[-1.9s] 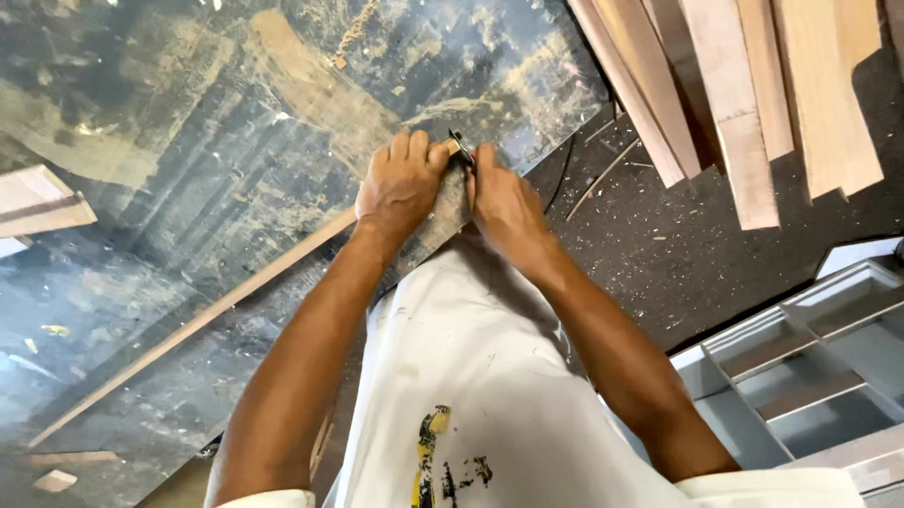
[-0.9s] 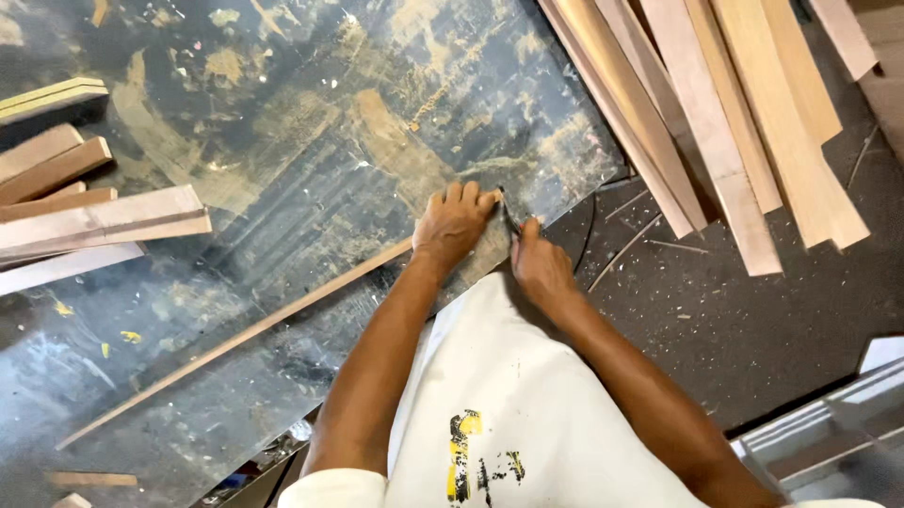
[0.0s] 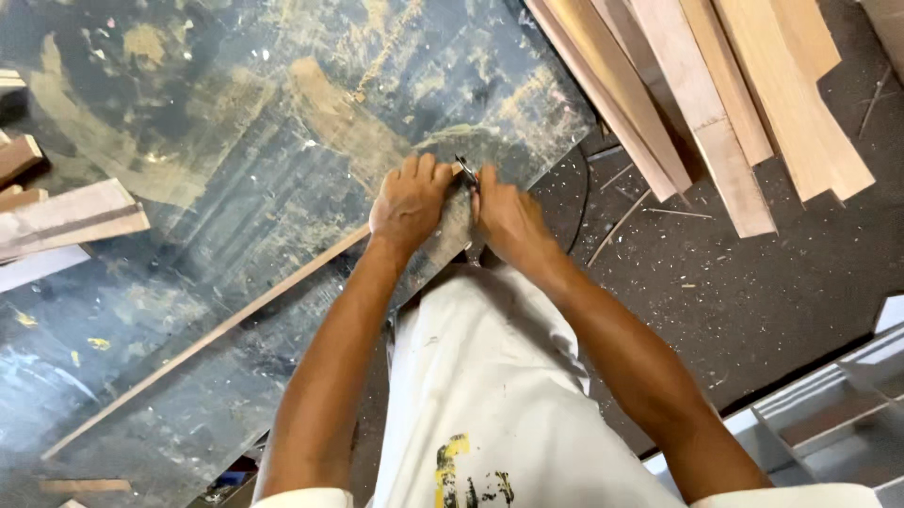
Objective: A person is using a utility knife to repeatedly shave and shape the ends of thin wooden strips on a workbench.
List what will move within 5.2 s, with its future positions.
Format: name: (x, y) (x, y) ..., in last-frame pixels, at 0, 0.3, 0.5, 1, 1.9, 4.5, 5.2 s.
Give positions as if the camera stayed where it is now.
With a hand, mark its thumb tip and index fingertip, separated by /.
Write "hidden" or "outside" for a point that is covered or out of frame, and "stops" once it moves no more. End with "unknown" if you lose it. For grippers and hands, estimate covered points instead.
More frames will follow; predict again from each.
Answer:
red and black utility knife: (470, 178) (510, 245) (563, 230) (520, 375) hidden (388, 160) (553, 237)
thin wooden strip: (257, 303) (251, 319) (241, 326) (217, 458) (260, 352) (72, 217) (72, 217)
thin wooden strip: (706, 110) (706, 110) (706, 110) (706, 110) (706, 110) (211, 310) (248, 308)
left hand: (444, 184)/(439, 182) (444, 188)/(442, 185) (448, 202)/(442, 193) (480, 439)/(443, 399) (384, 324)/(388, 331) (214, 347)/(251, 334) (468, 172)/(459, 135)
right hand: (468, 195)/(479, 192) (505, 263)/(517, 253) (529, 234)/(546, 217) (489, 400)/(478, 340) unknown

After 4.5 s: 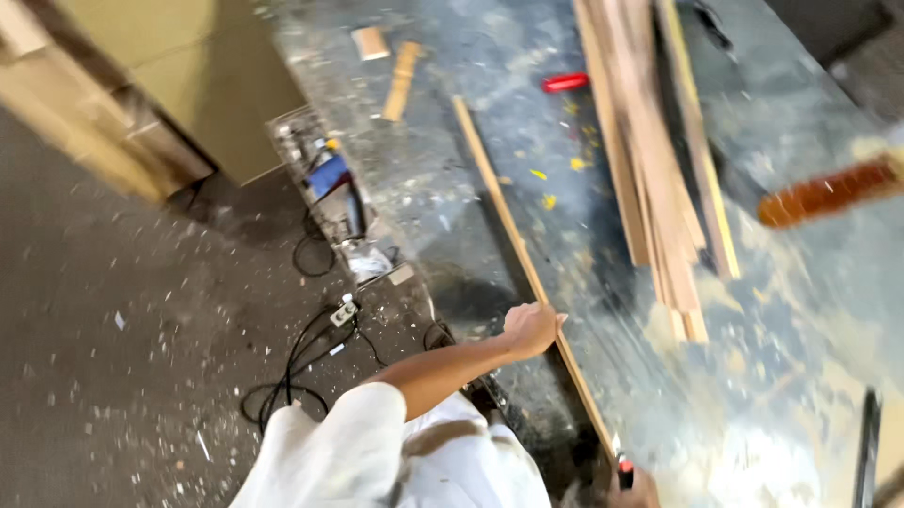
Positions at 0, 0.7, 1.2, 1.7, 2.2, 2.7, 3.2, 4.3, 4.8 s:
red and black utility knife: (624, 470) outside outside outside outside outside outside outside outside
thin wooden strip: (534, 279) (610, 380) outside outside outside outside outside outside outside
left hand: (568, 328)/(551, 342) outside outside outside outside outside outside outside outside
right hand: (617, 473)/(622, 480) outside outside outside outside outside outside outside outside

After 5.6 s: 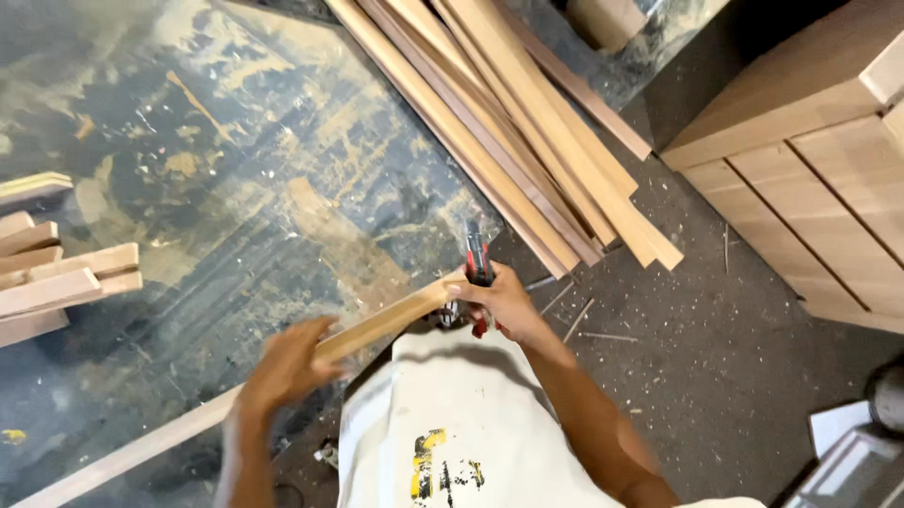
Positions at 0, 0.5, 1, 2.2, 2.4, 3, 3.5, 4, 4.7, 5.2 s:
red and black utility knife: (477, 271) (501, 216) (293, 314) (479, 236) (461, 256) (461, 276) (456, 273) (454, 277) (454, 253) (453, 250)
thin wooden strip: (233, 401) outside outside (237, 350) (257, 333) (283, 295) (294, 293) (297, 287) (295, 285) (282, 300)
left hand: (339, 379)/(340, 320) (63, 415)/(64, 428) unknown
right hand: (450, 285)/(461, 281) (489, 178)/(492, 182) (286, 359)/(267, 324) (468, 247)/(480, 236) (453, 265)/(466, 263) (461, 288)/(469, 284) (458, 285)/(464, 280) (456, 285)/(463, 281) (454, 262)/(461, 261) (452, 261)/(460, 262)

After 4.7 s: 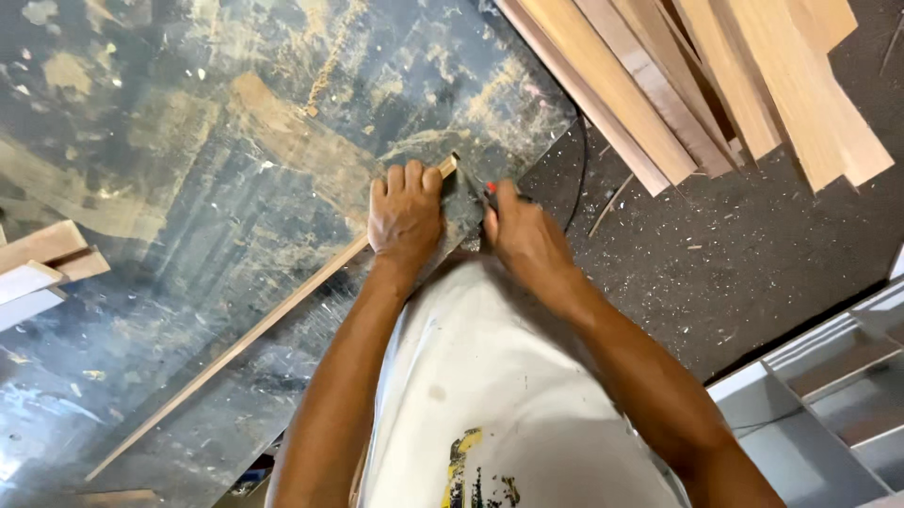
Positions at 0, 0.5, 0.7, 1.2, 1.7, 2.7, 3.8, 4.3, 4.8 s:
red and black utility knife: (489, 195) (486, 191) (475, 196) (538, 222) (529, 294) (532, 270) (740, 7) (633, 212) (370, 273)
thin wooden strip: (275, 315) (268, 326) (273, 322) (246, 329) (254, 378) (308, 323) (14, 241) (40, 243) (40, 243)
thin wooden strip: hidden hidden hidden hidden hidden hidden outside (472, 63) (202, 403)
left hand: (433, 190)/(430, 188) (433, 194)/(431, 194) (435, 194)/(432, 196) (441, 210)/(437, 204) (493, 374)/(456, 348) (394, 341)/(404, 294) (148, 291)/(82, 271) (260, 301)/(251, 256) (158, 441)/(147, 425)
right hand: (489, 213)/(498, 204) (486, 212)/(497, 205) (479, 215)/(488, 209) (518, 249)/(533, 224) (493, 336)/(479, 282) (503, 287)/(517, 283) (663, 81)/(753, 24) (572, 257)/(604, 215) (383, 288)/(374, 268)

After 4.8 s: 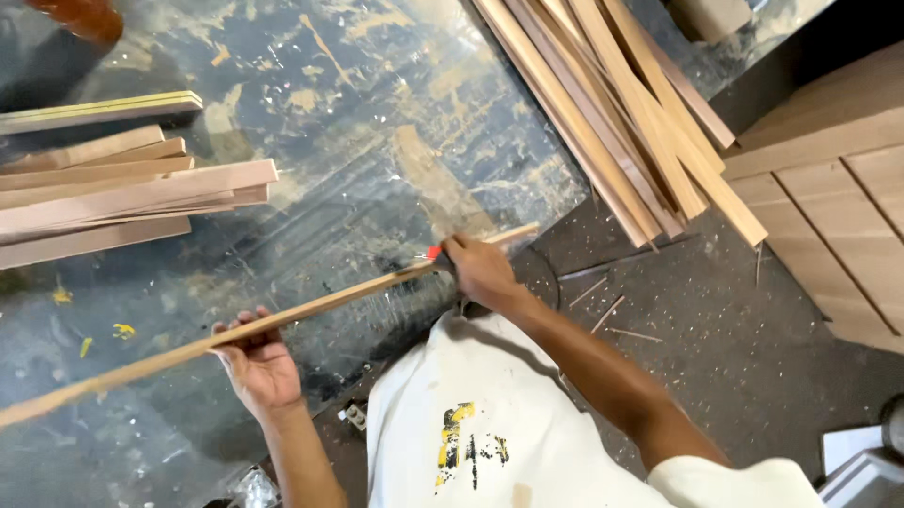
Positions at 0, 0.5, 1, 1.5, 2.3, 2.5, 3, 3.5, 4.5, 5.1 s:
red and black utility knife: (441, 255) (416, 254) (526, 234) (513, 241) (513, 225) (517, 252) (509, 244) (509, 226) (550, 244) (570, 220)
thin wooden strip: (275, 320) (271, 338) (305, 317) (364, 270) (367, 264) (368, 260) (367, 261) (351, 272) (328, 289) (326, 314)
left hand: (218, 346)/(218, 327) (380, 296)/(368, 276) (492, 231)/(488, 226) (494, 227)/(488, 225) (493, 225)/(490, 223) (494, 222)/(490, 221) (493, 222)/(490, 224) (494, 224)/(491, 222) (498, 220)/(490, 218) (540, 261)/(520, 247)
right hand: (446, 271)/(445, 251) (407, 271)/(418, 252) (523, 242)/(528, 247) (517, 254)/(520, 252) (514, 235)/(518, 237) (518, 261)/(522, 258) (510, 252)/(514, 250) (511, 236)/(516, 238) (529, 252)/(543, 243) (541, 230)/(550, 211)

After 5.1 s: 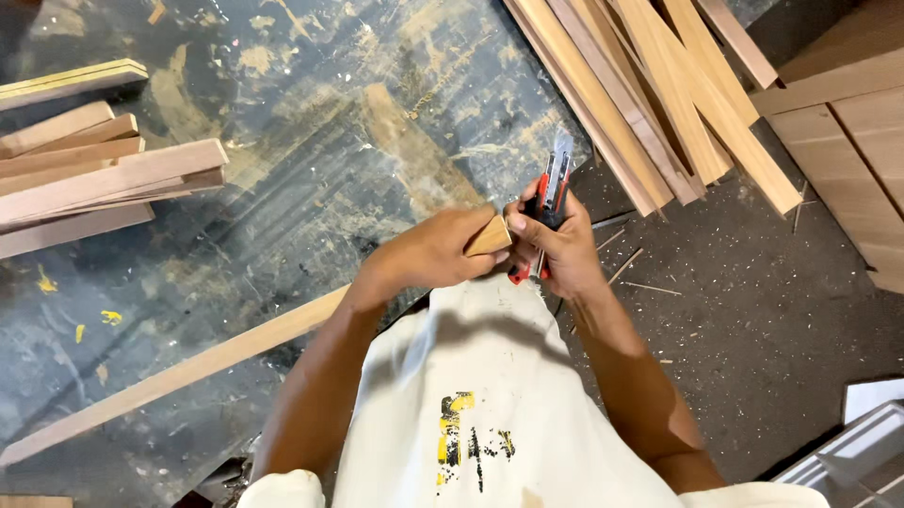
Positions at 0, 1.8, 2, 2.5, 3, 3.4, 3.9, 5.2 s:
red and black utility knife: (547, 209) (274, 242) (268, 263) (402, 224) (373, 260) (506, 249) (500, 214) (515, 237)
thin wooden strip: (254, 340) hidden hidden (171, 364) (228, 342) (273, 320) (303, 282) (319, 260)
right hand: (511, 223)/(524, 196) (242, 269)/(245, 249) (279, 306)/(233, 268) (401, 246)/(402, 229) (368, 268)/(375, 254) (487, 249)/(501, 241) (496, 221)/(502, 216) (513, 251)/(517, 248)

